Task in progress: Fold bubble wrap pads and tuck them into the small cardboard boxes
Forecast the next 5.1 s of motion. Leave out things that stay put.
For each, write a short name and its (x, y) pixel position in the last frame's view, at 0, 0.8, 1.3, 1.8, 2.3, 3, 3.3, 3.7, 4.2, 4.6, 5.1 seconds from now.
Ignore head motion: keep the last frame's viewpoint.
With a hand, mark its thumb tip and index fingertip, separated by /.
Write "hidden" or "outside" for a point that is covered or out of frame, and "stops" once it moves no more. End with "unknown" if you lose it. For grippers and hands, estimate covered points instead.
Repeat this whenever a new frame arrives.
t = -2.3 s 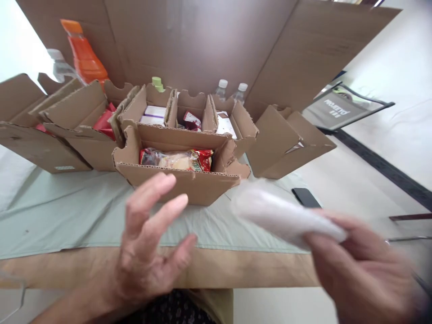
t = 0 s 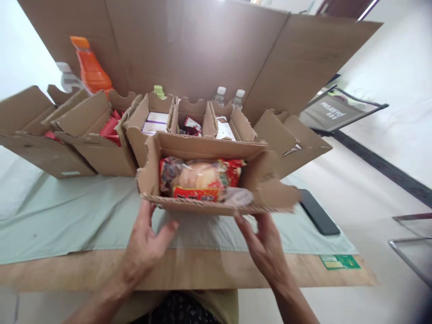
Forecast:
cardboard box with clear red snack bag: (208, 180) (274, 236) (290, 242) (288, 193) (274, 163) (258, 142) stops
cardboard box with white carton: (229, 126) (229, 126) (229, 126) (229, 126) (229, 126) (229, 126) (229, 126) (243, 161) (293, 236) (174, 181) (168, 172)
left hand: (176, 217)/(164, 189) (218, 226)/(212, 194) (216, 232)/(211, 199) (213, 235)/(213, 205) (212, 236)/(216, 209) (211, 239)/(222, 218) (211, 237)/(221, 216) (195, 208)/(189, 185) (220, 229)/(215, 195) (146, 212)/(136, 191) (137, 207)/(132, 191)
right hand: (239, 216)/(239, 213) (280, 294)/(300, 275) (290, 280)/(299, 268) (268, 217)/(316, 219) (257, 179)/(304, 174) (239, 190)/(242, 176) (243, 160)/(246, 138) (257, 194)/(249, 188) unknown

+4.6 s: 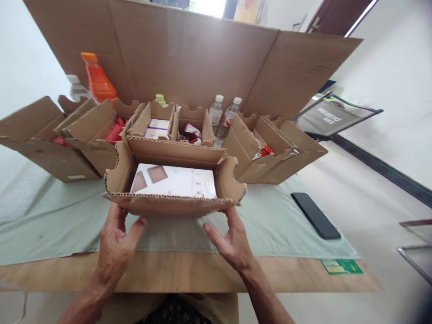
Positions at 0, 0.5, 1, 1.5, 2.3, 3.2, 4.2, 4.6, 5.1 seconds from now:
cardboard box with white carton: (174, 183) (169, 176) (161, 176) (165, 174) stops
bubble wrap pad: hidden hidden hidden hidden hidden (36, 250) (186, 289) (196, 269) (194, 260)
left hand: (147, 213)/(138, 193) (139, 209)/(134, 193) (140, 209)/(136, 193) (133, 213)/(118, 193) (83, 213)/(76, 194) (8, 277)/(14, 280) (169, 310)/(166, 269) (147, 322)/(158, 285) (179, 285)/(182, 259)
right hand: (208, 223)/(213, 204) (227, 173)/(226, 161) (177, 169)/(181, 160) (228, 167)/(229, 167) (200, 215)/(205, 202) (190, 245)/(192, 230) (215, 309)/(212, 287) (208, 307)/(198, 293) (213, 288)/(210, 276)

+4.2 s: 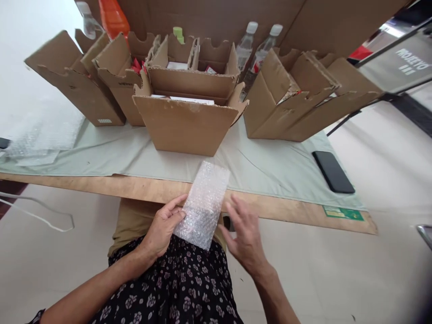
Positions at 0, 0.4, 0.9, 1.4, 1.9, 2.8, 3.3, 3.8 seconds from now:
bubble wrap pad: (203, 205) (212, 193) (210, 188) (213, 185) (211, 184) (203, 186) (203, 202) (205, 198)
left hand: (191, 211)/(186, 195) (175, 215)/(182, 197) (198, 200)/(200, 187) (200, 196)/(203, 179) (199, 197)/(208, 192) (201, 189)/(203, 181) (202, 205)/(203, 197) unknown
right hand: (224, 219)/(224, 201) (219, 216)/(213, 206) (224, 206)/(222, 199) (217, 214)/(213, 199) (220, 203)/(215, 191) (210, 196)/(205, 189) (209, 197)/(208, 191) (216, 199)/(210, 187)

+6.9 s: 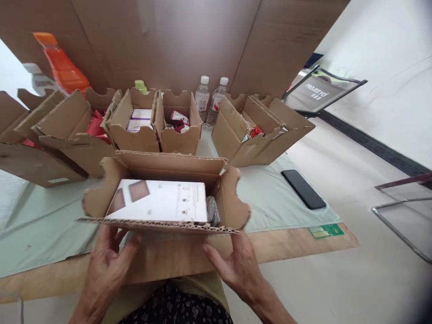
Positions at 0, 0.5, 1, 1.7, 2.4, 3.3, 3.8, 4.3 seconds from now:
cardboard box with white carton: (165, 198) (217, 201) (257, 203) (235, 168) (221, 143) (211, 115) stops
cardboard box with dark red pouch: (179, 124) (179, 124) (179, 124) (179, 124) (179, 124) (179, 124) (164, 138) (232, 205)
left hand: (140, 227)/(127, 207) (137, 238)/(118, 216) (190, 214)/(178, 186) (189, 222)/(192, 202) (189, 222)/(194, 206) (190, 221)/(196, 208) (165, 206)/(155, 187) (170, 225)/(154, 194)

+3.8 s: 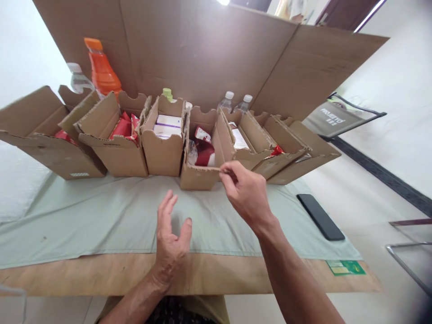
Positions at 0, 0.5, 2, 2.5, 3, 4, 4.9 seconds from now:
cardboard box with dark red pouch: (204, 153) (256, 229) (210, 177) stops
bubble wrap pad: hidden hidden hidden outside (108, 244) (199, 234) (199, 236)
left hand: (185, 218)/(177, 197) (188, 239)/(175, 204) (109, 209)/(109, 189) (7, 205)/(14, 206) (116, 257)/(116, 262) (184, 249)/(194, 238) (172, 257)/(180, 246)
right hand: (225, 174)/(221, 175) (287, 295)/(286, 254) (223, 205)/(229, 204) (222, 204)/(228, 203) unknown

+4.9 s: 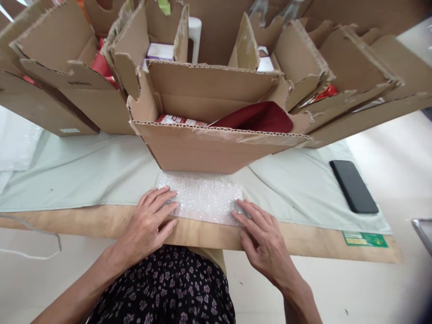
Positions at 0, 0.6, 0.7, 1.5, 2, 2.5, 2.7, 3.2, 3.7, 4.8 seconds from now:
bubble wrap pad: (200, 198) (206, 229) (208, 236) (258, 220) (259, 211) (261, 209) (258, 213) (255, 209) (241, 211) hidden
left hand: (172, 214)/(179, 206) (167, 214)/(181, 213) (169, 215)/(182, 214) (216, 236)/(248, 226) (233, 218)/(244, 204) (241, 230)/(253, 218) (236, 226)/(251, 223) (235, 224)/(247, 215) (228, 208)/(231, 196) (161, 153)/(158, 104)
right hand: (244, 226)/(232, 214) (238, 261)/(231, 234) (233, 264)/(229, 232) (267, 253)/(259, 243) (278, 243)/(290, 227) (264, 238)/(255, 230) (267, 239)/(263, 230) (262, 233)/(256, 222) (258, 225)/(250, 215) unknown

